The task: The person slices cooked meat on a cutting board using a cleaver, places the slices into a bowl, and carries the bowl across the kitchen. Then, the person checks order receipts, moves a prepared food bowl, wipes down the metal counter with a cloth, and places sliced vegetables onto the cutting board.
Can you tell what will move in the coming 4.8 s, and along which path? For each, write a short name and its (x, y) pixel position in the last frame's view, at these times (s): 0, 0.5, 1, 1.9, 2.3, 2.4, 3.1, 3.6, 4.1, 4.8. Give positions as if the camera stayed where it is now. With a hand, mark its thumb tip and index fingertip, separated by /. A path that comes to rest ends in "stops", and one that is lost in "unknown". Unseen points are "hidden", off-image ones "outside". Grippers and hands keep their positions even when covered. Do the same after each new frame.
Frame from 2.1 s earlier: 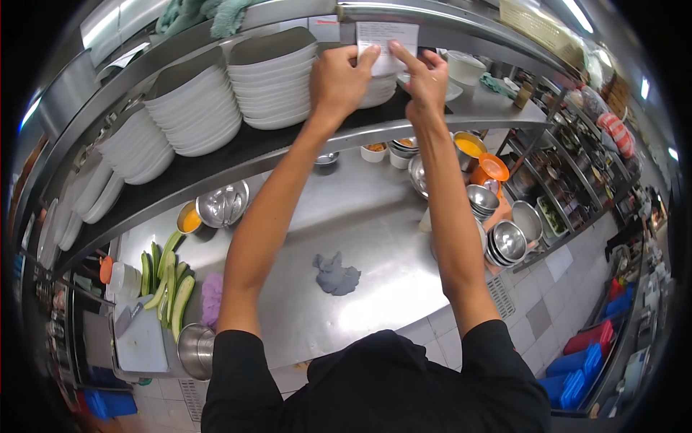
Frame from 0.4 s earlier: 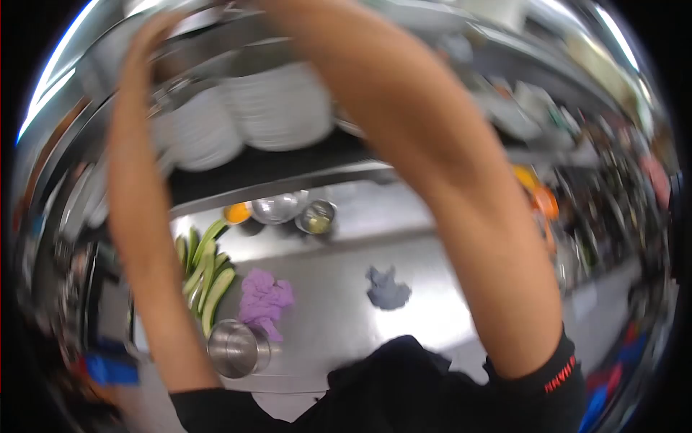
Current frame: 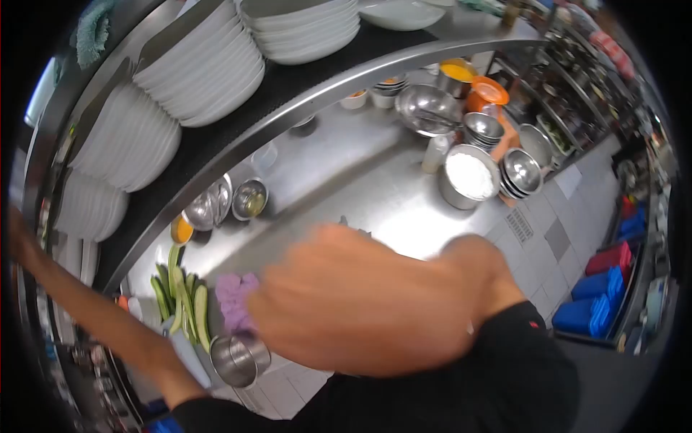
white paper bowl of food: (354, 99) (354, 99) (348, 105) (416, 238) (553, 231) (564, 220) (638, 201) (652, 204) (655, 202) (660, 185)
right hand: (290, 330)/(306, 320) (513, 208)/(512, 206) (554, 222)/(553, 219) (564, 279)/(559, 277) (575, 242)/(571, 242) (588, 231)/(582, 231) (637, 210)/(635, 211) (652, 210)/(650, 211) (656, 204)/(653, 207) (633, 171)/(632, 170)

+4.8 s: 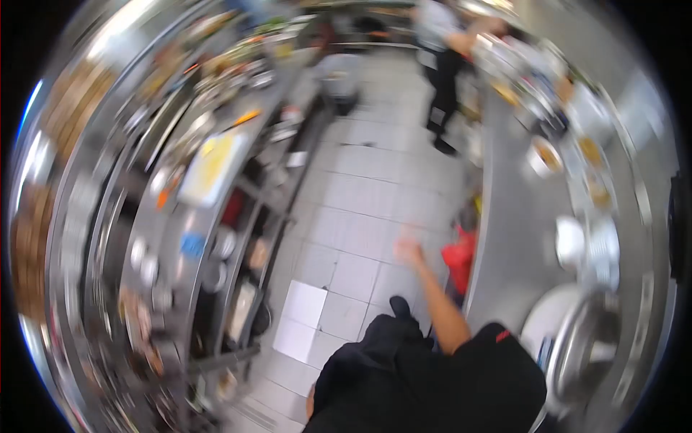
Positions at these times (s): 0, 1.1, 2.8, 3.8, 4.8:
left hand: (320, 374)/(319, 370) outside outside outside outside
right hand: (395, 244)/(394, 238) (257, 392)/(258, 388) outside outside outside

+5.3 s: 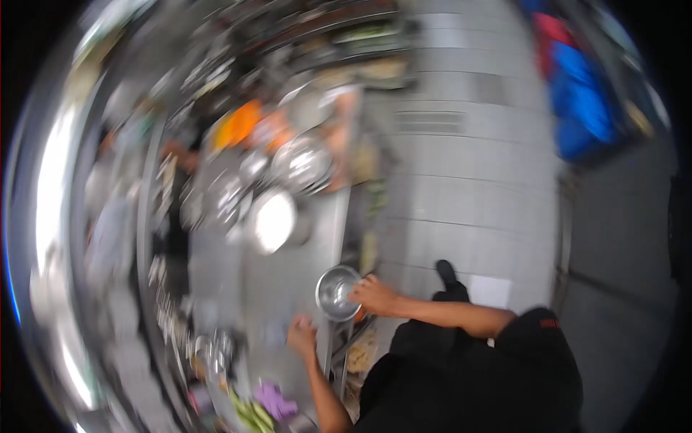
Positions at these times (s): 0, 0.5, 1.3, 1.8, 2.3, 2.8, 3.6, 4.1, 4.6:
small steel bowl: (339, 293) (537, 196) (247, 171) stops
gray-blue wiping cloth: (275, 333) (275, 333) (275, 333) (275, 333) (269, 335) (292, 304) (262, 275) (232, 239) (243, 290)
left hand: (307, 317)/(305, 316) (377, 346)/(374, 351) (420, 404)/(421, 403) (415, 387)/(417, 383) (430, 384)/(431, 382) (387, 400)/(390, 397) (289, 396)/(289, 400) stops
right hand: (362, 293)/(356, 291) (538, 215)/(540, 212) (264, 176)/(271, 166) (256, 295)/(254, 290) (274, 345)/(263, 344) (295, 322)/(282, 317) (252, 288)/(243, 273) (221, 255)/(220, 241) (242, 300)/(230, 294)

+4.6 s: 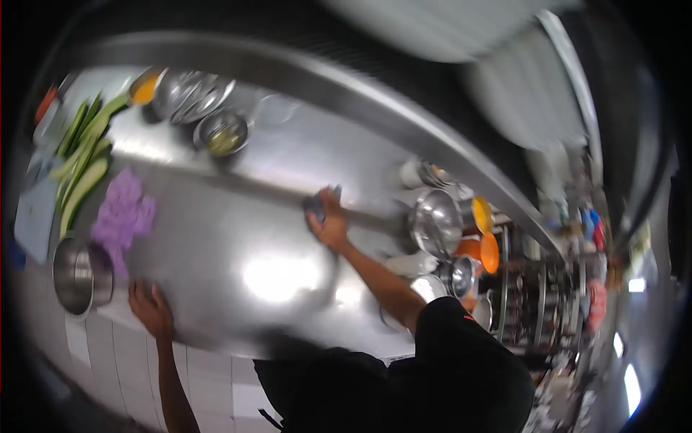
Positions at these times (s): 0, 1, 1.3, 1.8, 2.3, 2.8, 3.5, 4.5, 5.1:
gray-blue wiping cloth: (320, 205) (335, 279) (333, 274) (331, 265) stops
right hand: (311, 210)/(323, 189) (325, 288)/(334, 267) (325, 284)/(332, 264) (324, 269)/(331, 255) unknown

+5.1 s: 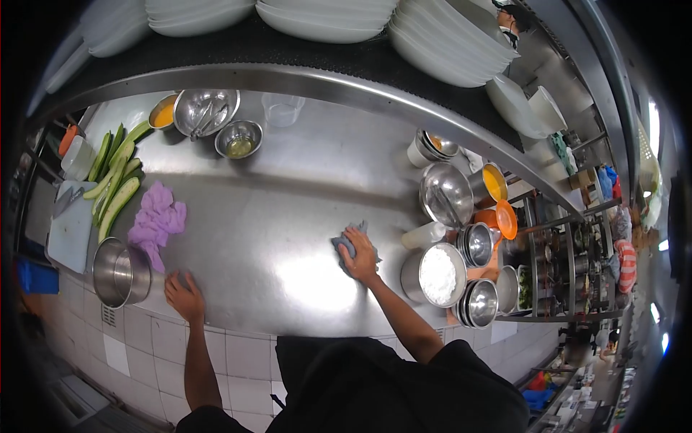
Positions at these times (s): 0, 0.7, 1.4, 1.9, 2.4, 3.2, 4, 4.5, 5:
gray-blue wiping cloth: (349, 241) (359, 229) (393, 156) (342, 120) (322, 230) (358, 307) (206, 350) (263, 351) (169, 305)
left hand: (186, 272)/(175, 269) (185, 273)/(173, 270) (186, 275)/(172, 271) (191, 273)/(174, 270) (190, 272)/(174, 269) (223, 400)/(220, 398) (175, 354)/(175, 348) (253, 349)/(269, 338) (172, 308)/(158, 296)
right hand: (342, 244)/(346, 231) (369, 194)/(375, 205) (380, 139)/(386, 137) (340, 119)/(331, 110) (339, 232)/(328, 236) (345, 312)/(356, 288) (208, 351)/(193, 333) (256, 343)/(251, 323) (357, 309)/(374, 283)

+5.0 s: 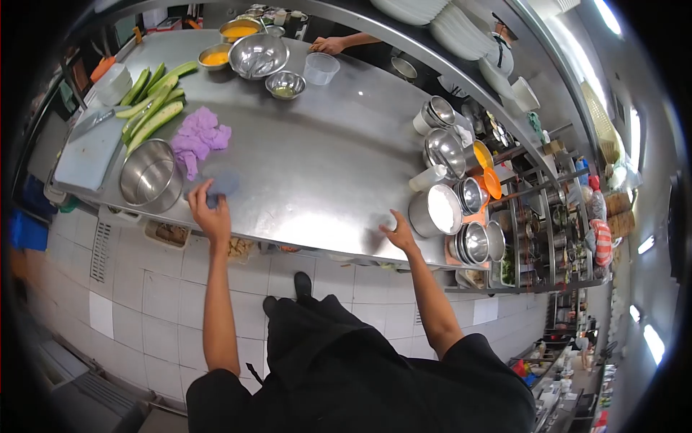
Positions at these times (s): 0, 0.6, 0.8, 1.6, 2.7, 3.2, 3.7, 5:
gray-blue wiping cloth: (220, 187) (219, 192) (218, 192) (218, 192) (220, 194) (219, 193) (223, 193) (393, 206)
left hand: (220, 192)/(212, 176) (234, 195)/(225, 190) (233, 197)/(223, 190) (231, 200)/(224, 197) (224, 201)/(220, 196) (227, 196)/(222, 192) (232, 193)/(224, 190) (264, 195)/(257, 189)
right hand: (378, 225)/(391, 207) (371, 241)/(387, 212) (371, 240)/(387, 209) (371, 240)/(388, 210) (373, 241)/(388, 212) (372, 240)/(387, 210) (373, 240)/(388, 211) (380, 198)/(395, 188)

